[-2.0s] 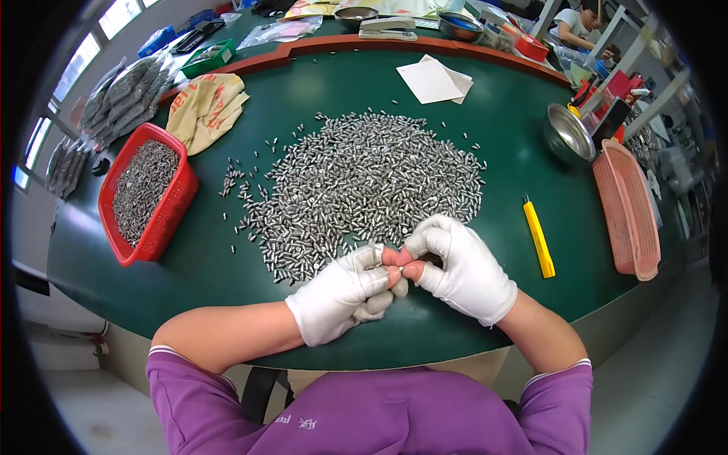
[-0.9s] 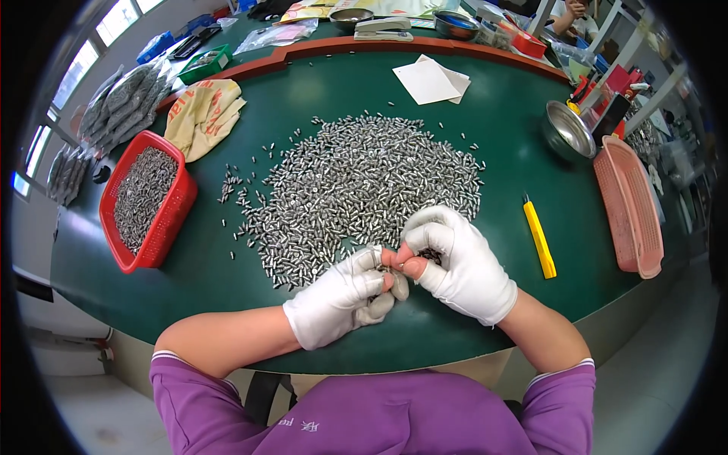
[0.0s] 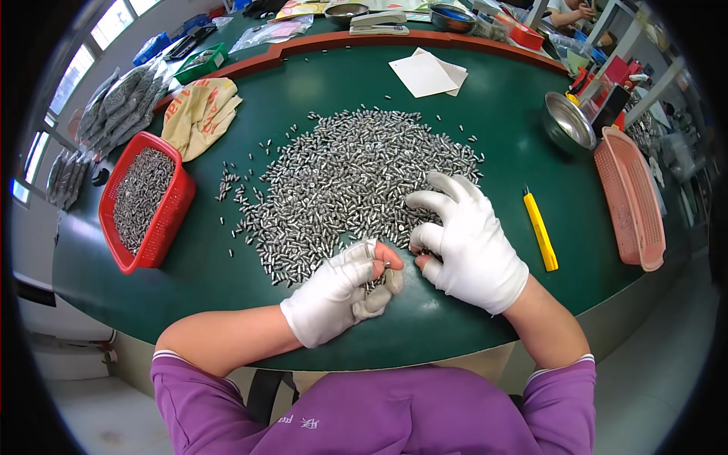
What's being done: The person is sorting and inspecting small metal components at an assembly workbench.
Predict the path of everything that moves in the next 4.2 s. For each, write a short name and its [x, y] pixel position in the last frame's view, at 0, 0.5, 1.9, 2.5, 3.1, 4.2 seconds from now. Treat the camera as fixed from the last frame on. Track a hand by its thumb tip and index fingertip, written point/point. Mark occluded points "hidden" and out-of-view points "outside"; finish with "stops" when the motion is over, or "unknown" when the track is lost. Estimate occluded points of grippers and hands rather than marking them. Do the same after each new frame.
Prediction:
left hand: [383, 258]/[394, 265] [396, 271]/[395, 270] [382, 262]/[393, 263] [389, 265]/[391, 265] [372, 253]/[384, 263] [378, 256]/[390, 266]
right hand: [428, 254]/[428, 248] [408, 269]/[408, 252] [417, 248]/[417, 241] [407, 264]/[411, 246] [408, 254]/[406, 240] [413, 247]/[413, 234]

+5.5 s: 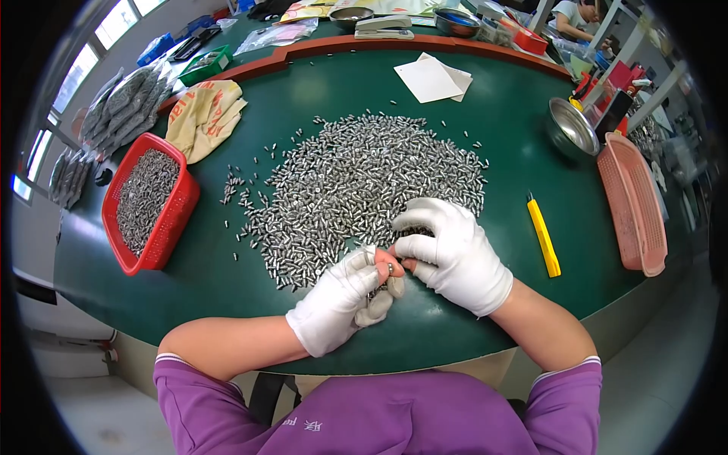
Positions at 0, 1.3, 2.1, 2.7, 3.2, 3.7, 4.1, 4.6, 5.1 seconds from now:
right hand: [409, 263]/[403, 248] [411, 265]/[405, 251] [412, 262]/[418, 245] [415, 255]/[413, 242] [419, 255]/[418, 244] [401, 281]/[407, 258] [405, 280]/[411, 258] [429, 250]/[431, 240] [416, 263]/[415, 251]

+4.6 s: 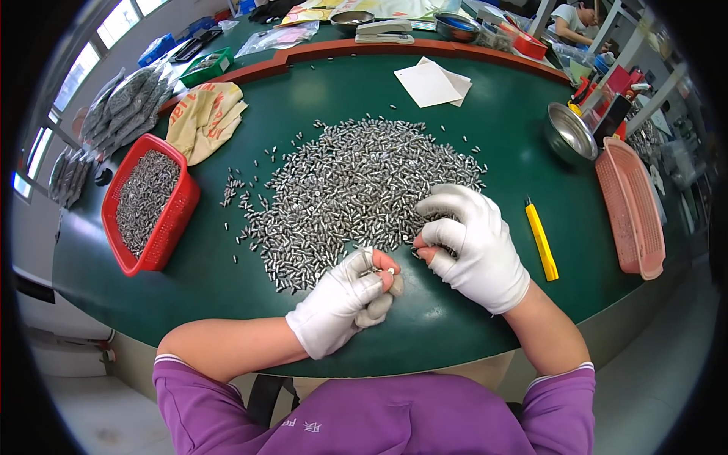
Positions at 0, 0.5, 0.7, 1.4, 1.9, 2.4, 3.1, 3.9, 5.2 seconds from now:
right hand: [427, 254]/[429, 244] [414, 267]/[414, 255] [405, 280]/[409, 263] [414, 260]/[409, 246] [414, 259]/[413, 248] [401, 284]/[408, 260] [422, 259]/[424, 246] [419, 263]/[414, 244] [473, 193]/[473, 188]

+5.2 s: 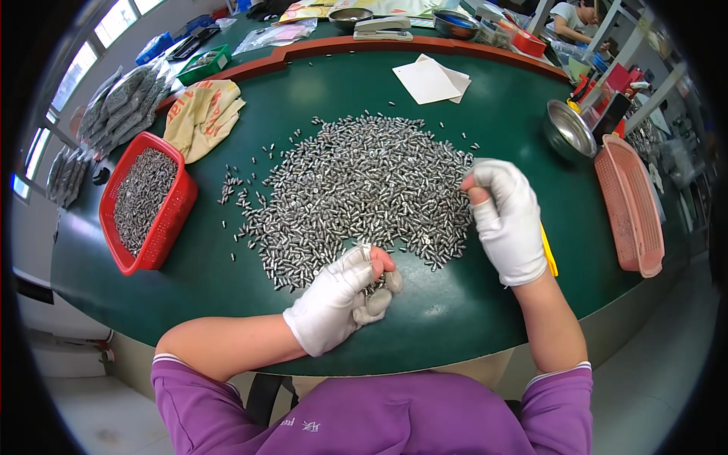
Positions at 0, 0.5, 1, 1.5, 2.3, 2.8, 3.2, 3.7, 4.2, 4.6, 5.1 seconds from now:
handful of small metal components: [373, 287] [376, 285] [388, 309] [388, 311] [386, 303] [385, 299] [381, 303] stops
left hand: [378, 261]/[387, 266] [378, 260]/[386, 266] [401, 286]/[406, 294] [400, 293]/[406, 296] [403, 285]/[402, 284] [392, 275]/[400, 284] [395, 279]/[403, 279] [398, 279]/[407, 283] [393, 282]/[406, 279] [397, 281]/[397, 286] [402, 284]/[402, 282]
right hand: [472, 189]/[472, 185] [469, 212]/[470, 189] [414, 266]/[415, 244] [441, 241]/[440, 235] [412, 284]/[410, 266] [421, 251]/[417, 241] [417, 265]/[417, 254] [418, 260]/[413, 250] [417, 259]/[421, 250] [417, 264]/[420, 253] [406, 284]/[415, 264]

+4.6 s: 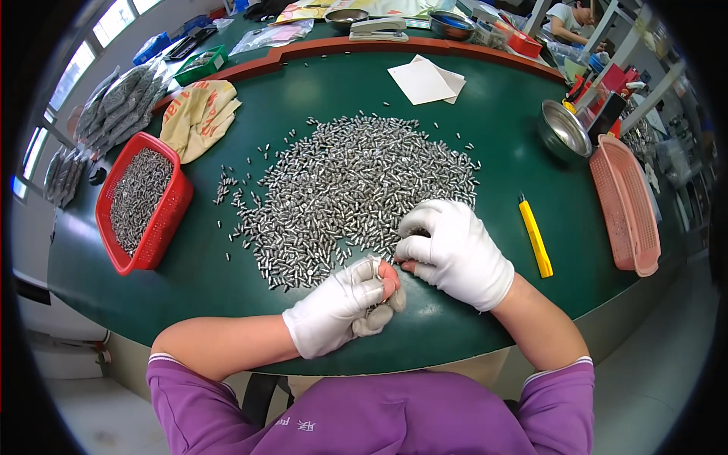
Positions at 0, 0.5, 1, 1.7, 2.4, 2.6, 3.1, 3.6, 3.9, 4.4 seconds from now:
right hand: [411, 264]/[414, 253] [399, 284]/[409, 264] [412, 253]/[412, 244] [397, 278]/[407, 260] [402, 276]/[408, 261] [417, 251]/[421, 240] [457, 191]/[469, 166] [422, 253]/[424, 242] [404, 274]/[410, 255] [415, 249]/[416, 240]

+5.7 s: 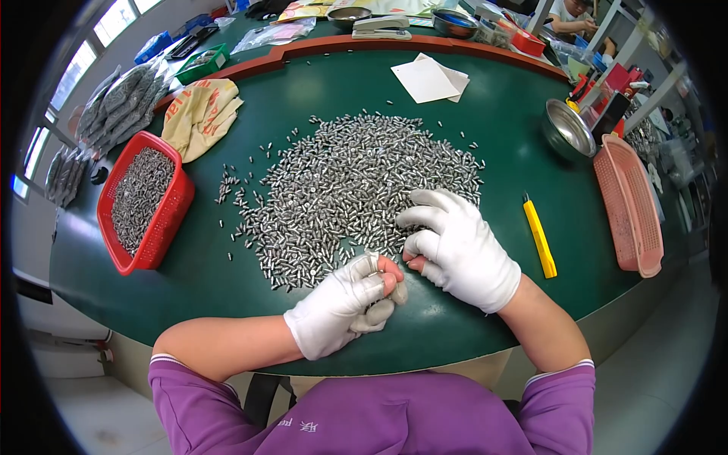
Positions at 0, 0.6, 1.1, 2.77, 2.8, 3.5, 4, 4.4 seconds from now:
handful of small metal components: hidden [376, 303] hidden [376, 297] [378, 296] [157, 152] hidden hidden
left hand: [390, 276]/[394, 277] [390, 278]/[394, 279] [391, 280]/[398, 275] [389, 271]/[396, 277] [389, 271]/[396, 276] [135, 142]/[152, 137] [84, 171]/[107, 149] [170, 148]/[205, 123]
right hand: [416, 262]/[419, 251] [414, 256]/[413, 244] [409, 271]/[414, 254] [430, 245]/[432, 236] [430, 245]/[431, 235] [434, 228]/[439, 220] [429, 228]/[433, 220] [425, 232]/[426, 220]

